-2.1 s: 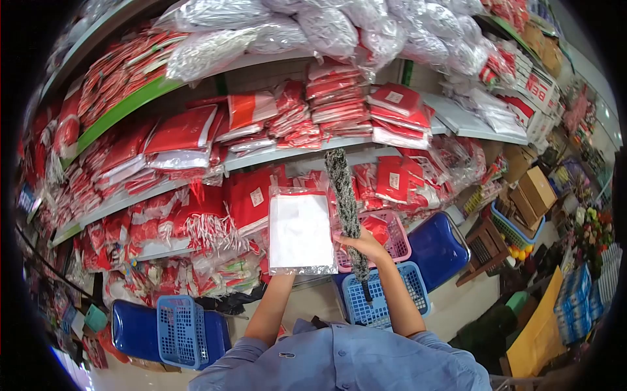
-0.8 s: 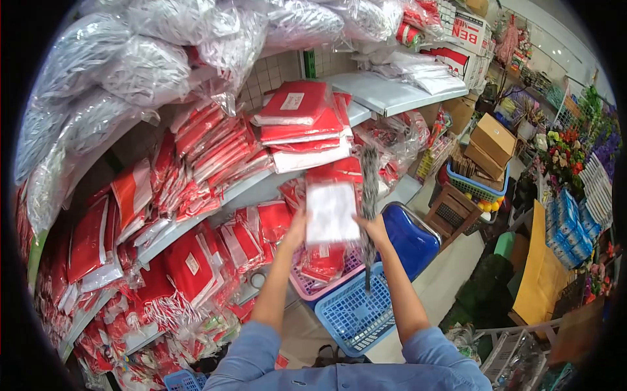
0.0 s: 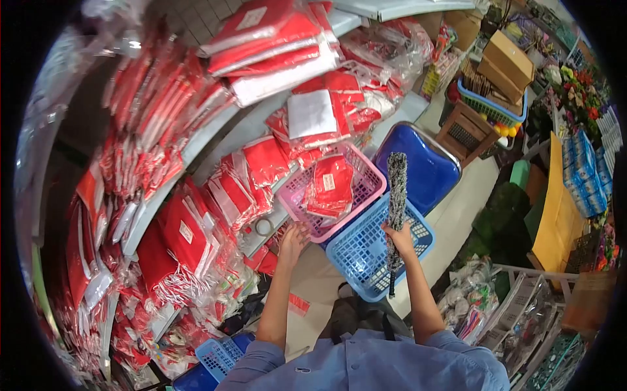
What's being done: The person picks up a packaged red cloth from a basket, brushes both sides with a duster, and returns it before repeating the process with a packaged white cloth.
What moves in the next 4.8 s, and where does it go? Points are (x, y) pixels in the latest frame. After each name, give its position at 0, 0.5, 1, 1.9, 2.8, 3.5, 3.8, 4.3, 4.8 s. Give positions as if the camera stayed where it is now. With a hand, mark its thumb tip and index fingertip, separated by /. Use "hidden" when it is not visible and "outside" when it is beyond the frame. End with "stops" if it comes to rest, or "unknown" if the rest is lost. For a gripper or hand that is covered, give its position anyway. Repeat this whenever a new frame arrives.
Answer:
grey fluffy duster: (396, 213) (378, 210) (385, 219) (389, 225) (397, 251) (252, 296) (253, 282) (272, 266) (296, 231)
packaged red cloth: (330, 185) (330, 185) (335, 181) (336, 201) (317, 241) (193, 302) hidden hidden hidden
left hand: (294, 226)/(300, 223) (322, 216)/(323, 214) (327, 203)/(314, 200) (325, 232)/(324, 223) (304, 282)/(295, 241) unknown
right hand: (383, 226)/(385, 228) (368, 222)/(370, 223) (374, 231)/(375, 232) (378, 237)/(380, 239) (369, 274)/(377, 256) (260, 326)/(265, 306) (272, 299)/(271, 279) (292, 290)/(295, 264) (307, 260)/(310, 242)

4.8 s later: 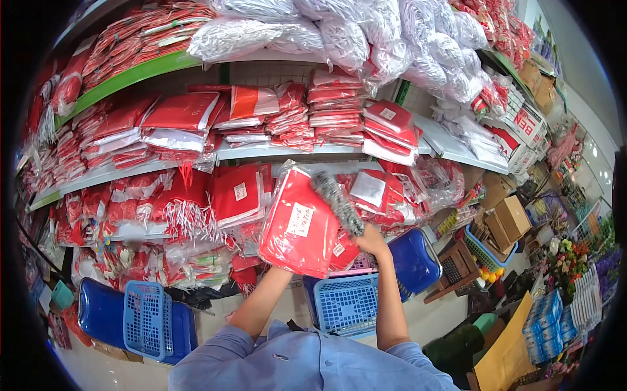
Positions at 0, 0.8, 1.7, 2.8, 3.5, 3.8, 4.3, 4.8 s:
grey fluffy duster: (354, 224) (339, 247) (347, 214) (325, 250) (330, 251) (341, 236) (350, 231) (349, 229)
right hand: (349, 243)/(353, 237) (343, 262)/(350, 258) (332, 220)/(334, 216) (331, 263)/(336, 257) (338, 265)/(341, 260) (343, 256)/(344, 252) (345, 248)/(347, 241) (345, 249)/(349, 246)

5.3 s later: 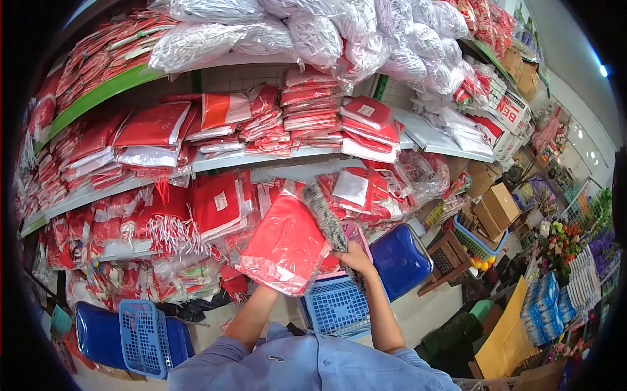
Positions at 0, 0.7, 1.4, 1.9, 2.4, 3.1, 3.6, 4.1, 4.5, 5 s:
grey fluffy duster: (335, 236) (386, 259) (393, 198) (386, 259) (373, 276) (362, 288) (365, 291) (368, 292) (367, 291) (374, 292)
packaged red cloth: hidden (349, 235) (344, 183) stops
packaged red cloth: hidden hidden (328, 250) (328, 250) (328, 250) (331, 252) (331, 254) (334, 252) (343, 246) (344, 283)
right hand: (331, 256)/(335, 253) (367, 269)/(370, 264) (382, 199)/(386, 201) (374, 263)/(376, 264) (362, 280)/(363, 280) (351, 291)/(352, 291) (353, 293)/(354, 292) (355, 297)/(356, 296) (358, 294)/(356, 295) (364, 292)/(365, 289)

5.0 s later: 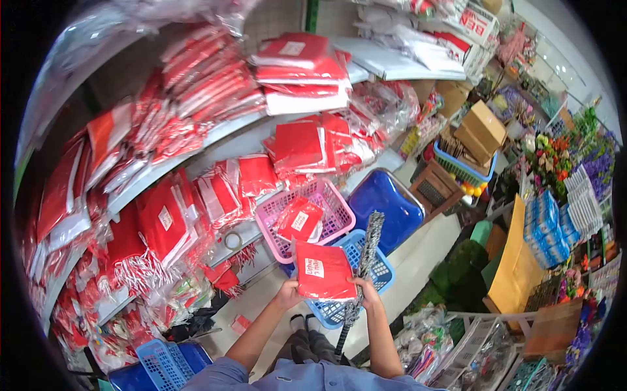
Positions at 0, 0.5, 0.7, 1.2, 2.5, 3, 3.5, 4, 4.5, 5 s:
grey fluffy duster: (363, 272) (347, 261) (326, 288) (342, 240) (314, 287) (317, 255) (350, 257) (293, 308) (298, 288) (297, 281)
packaged red cloth: (324, 272) (287, 248) hidden hidden hidden (300, 267) (293, 243) hidden hidden hidden
right hand: (351, 276)/(352, 270) (326, 280)/(332, 252) (317, 310)/(320, 287) (338, 263)/(348, 249) (325, 297)/(323, 279) (301, 267)/(305, 252) (322, 264)/(320, 257) (295, 324)/(297, 309) (307, 301)/(311, 286) (306, 291)/(311, 277)

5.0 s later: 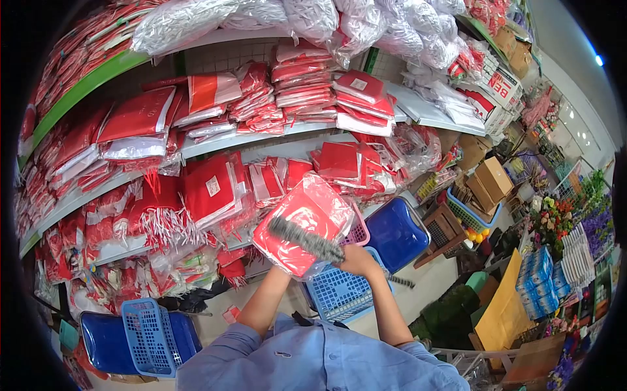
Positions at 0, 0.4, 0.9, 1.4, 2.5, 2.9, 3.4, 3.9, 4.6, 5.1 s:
grey fluffy duster: (330, 253) (344, 234) (348, 231) (355, 228) (375, 226) (381, 234) (387, 233) (380, 194) (363, 251) (354, 262)
packaged red cloth: hidden hidden hidden hidden (329, 227) (334, 229) (343, 229) (337, 168) stops
right hand: (336, 261)/(341, 253) (343, 250)/(350, 244) (346, 248)/(355, 243) (352, 241)/(359, 238) (358, 236)/(353, 224) (366, 251)/(370, 232) (374, 241)/(377, 229) (370, 193)/(375, 191) (353, 255)/(354, 255) (343, 265)/(344, 265)

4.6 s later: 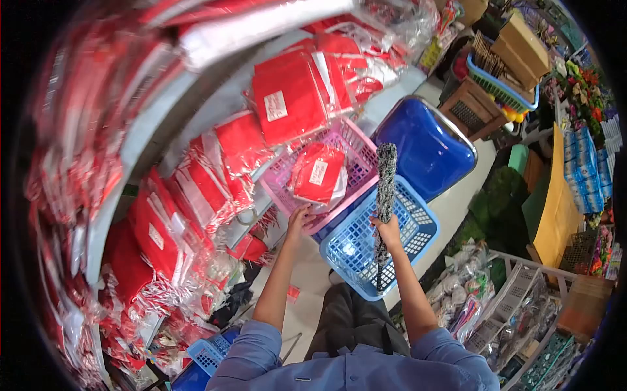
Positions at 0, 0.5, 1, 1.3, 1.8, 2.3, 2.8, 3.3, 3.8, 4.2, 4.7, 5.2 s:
grey fluffy duster: (384, 205) (377, 213) (379, 213) (393, 235) (427, 257) (463, 261) (451, 299) (337, 343) (300, 330) (292, 323) (303, 327) (304, 323)
packaged red cloth: (317, 173) (318, 173) (334, 185) (355, 217) (387, 251) (390, 251) (356, 276) (256, 292) (227, 314) (234, 307) (242, 305) (248, 301)
left hand: (305, 209)/(308, 204) (310, 198)/(308, 200) (325, 201)/(323, 204) (346, 242)/(345, 245) (377, 291)/(375, 290) (351, 312)/(360, 289) (320, 286)/(349, 261) (236, 316)/(251, 290) (214, 332)/(221, 309) (216, 326)/(225, 302) (220, 323)/(230, 298) (224, 319)/(237, 293)
right hand: (372, 219)/(374, 215) (364, 225)/(365, 221) (368, 221)/(368, 221) (389, 227)/(381, 232) (408, 267)/(412, 247) (432, 288)/(433, 249) (419, 326)/(423, 301) (351, 361)/(344, 329) (316, 345)/(312, 312) (311, 341)/(308, 315) (324, 341)/(326, 324) (326, 339)/(325, 322)

